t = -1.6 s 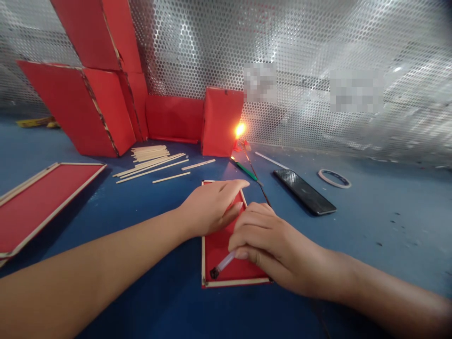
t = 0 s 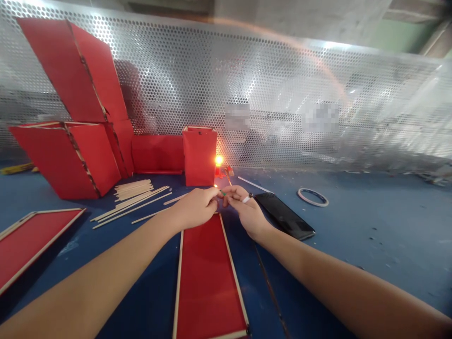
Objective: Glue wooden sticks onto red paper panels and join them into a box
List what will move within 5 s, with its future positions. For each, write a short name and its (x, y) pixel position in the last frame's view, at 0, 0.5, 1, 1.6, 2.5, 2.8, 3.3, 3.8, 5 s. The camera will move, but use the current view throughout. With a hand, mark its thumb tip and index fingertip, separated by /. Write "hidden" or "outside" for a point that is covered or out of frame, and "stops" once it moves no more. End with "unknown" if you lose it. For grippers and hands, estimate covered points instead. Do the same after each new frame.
translucent glue stick with burnt tip: (244, 199) (252, 197) (251, 196) (251, 196) (235, 202) (233, 204) (258, 190) (265, 182) (258, 178)
left hand: (220, 203)/(223, 203) (226, 209)/(224, 203) (225, 208)/(223, 202) (222, 191)/(222, 190) (214, 182)/(214, 182) unknown
right hand: (226, 198)/(224, 193) (232, 194)/(231, 192) (232, 195)/(231, 192) (231, 194)/(231, 193) (217, 213)/(219, 198) (217, 214)/(218, 199) (232, 188)/(232, 185) (258, 164)/(259, 166) (226, 186)/(225, 183)

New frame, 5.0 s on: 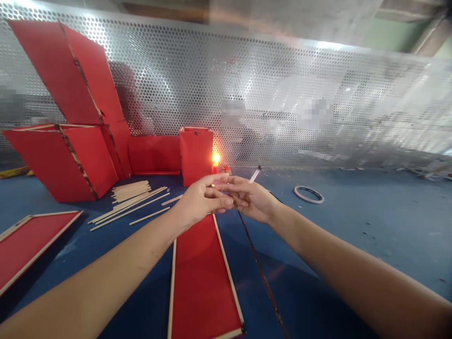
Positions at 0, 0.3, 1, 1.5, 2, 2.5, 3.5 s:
translucent glue stick with burnt tip: (254, 177) (253, 177) (253, 178) (259, 177) (258, 179) (257, 179) (242, 190)
left hand: (234, 202)/(231, 176) (229, 198)/(228, 178) (212, 176)/(203, 173) (221, 206)/(217, 198) (217, 194)/(214, 175) (215, 182)/(213, 185) (214, 194)/(224, 187)
right hand: (222, 186)/(221, 182) (221, 187)/(222, 178) (220, 187)/(228, 183) (226, 181)/(236, 178) (221, 183)/(231, 182) (222, 183)/(233, 184) (219, 192)/(221, 188)

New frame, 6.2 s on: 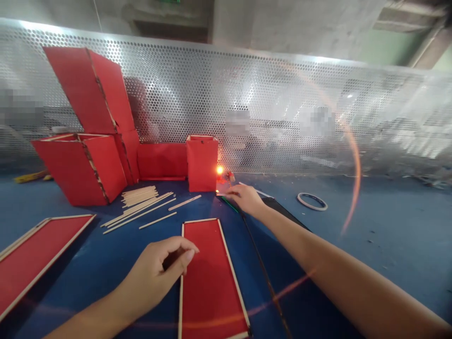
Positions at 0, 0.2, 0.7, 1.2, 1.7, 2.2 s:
red paper panel with stick frame: (209, 273) (209, 273) (209, 273) (208, 273) (215, 276) (238, 289)
left hand: (194, 249)/(196, 257) (194, 250)/(196, 260) (190, 248)/(193, 258) (191, 268)/(195, 281) (194, 279)/(201, 292) (206, 332)/(216, 309)
right hand: (224, 190)/(225, 189) (223, 195)/(223, 193) (230, 191)/(223, 192) (217, 218)/(211, 222) (223, 220)/(221, 226) (213, 223)/(207, 229)

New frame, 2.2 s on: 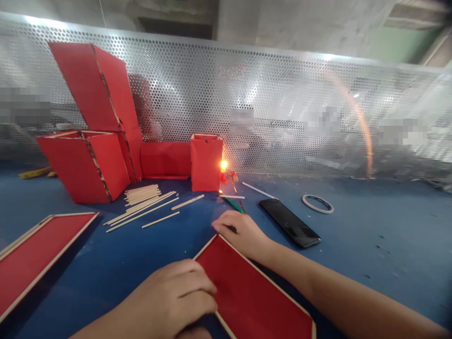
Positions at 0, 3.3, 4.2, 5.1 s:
red paper panel with stick frame: (244, 294) (235, 327) (213, 305) (208, 293)
red paper panel with stick frame: (40, 252) (204, 245) (201, 237) (200, 235)
left hand: (210, 338)/(221, 315) (206, 309)/(196, 325) (168, 280)/(164, 284) (164, 257)/(167, 256)
right hand: (217, 224)/(211, 230) (240, 265)/(234, 259) (242, 257)/(244, 267) (236, 248)/(237, 256)

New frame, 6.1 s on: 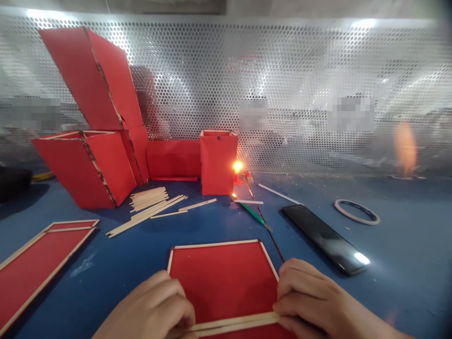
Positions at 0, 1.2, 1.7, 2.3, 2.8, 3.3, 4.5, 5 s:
red paper panel with stick frame: (237, 334) hidden outside outside outside outside outside outside

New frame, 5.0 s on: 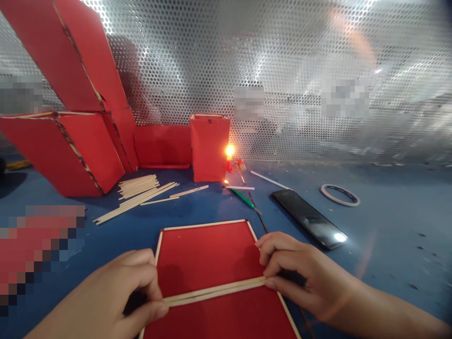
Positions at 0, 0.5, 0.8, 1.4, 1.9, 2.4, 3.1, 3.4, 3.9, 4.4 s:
left hand: (163, 299)/(148, 313) (165, 288)/(153, 308) (166, 284)/(152, 304) (151, 325)/(160, 247) (158, 323)/(168, 252) (152, 326)/(166, 252) (154, 321)/(166, 257) (164, 310)/(172, 262) outside/(187, 269) outside/(194, 264)
right hand: (265, 276)/(269, 290) (265, 274)/(267, 288) (263, 269)/(266, 281) (262, 269)/(266, 283) (262, 269)/(267, 283) (261, 270)/(267, 281) (265, 273)/(262, 278) (268, 267)/(260, 269) (265, 293)/(258, 274) (266, 327)/(241, 256)

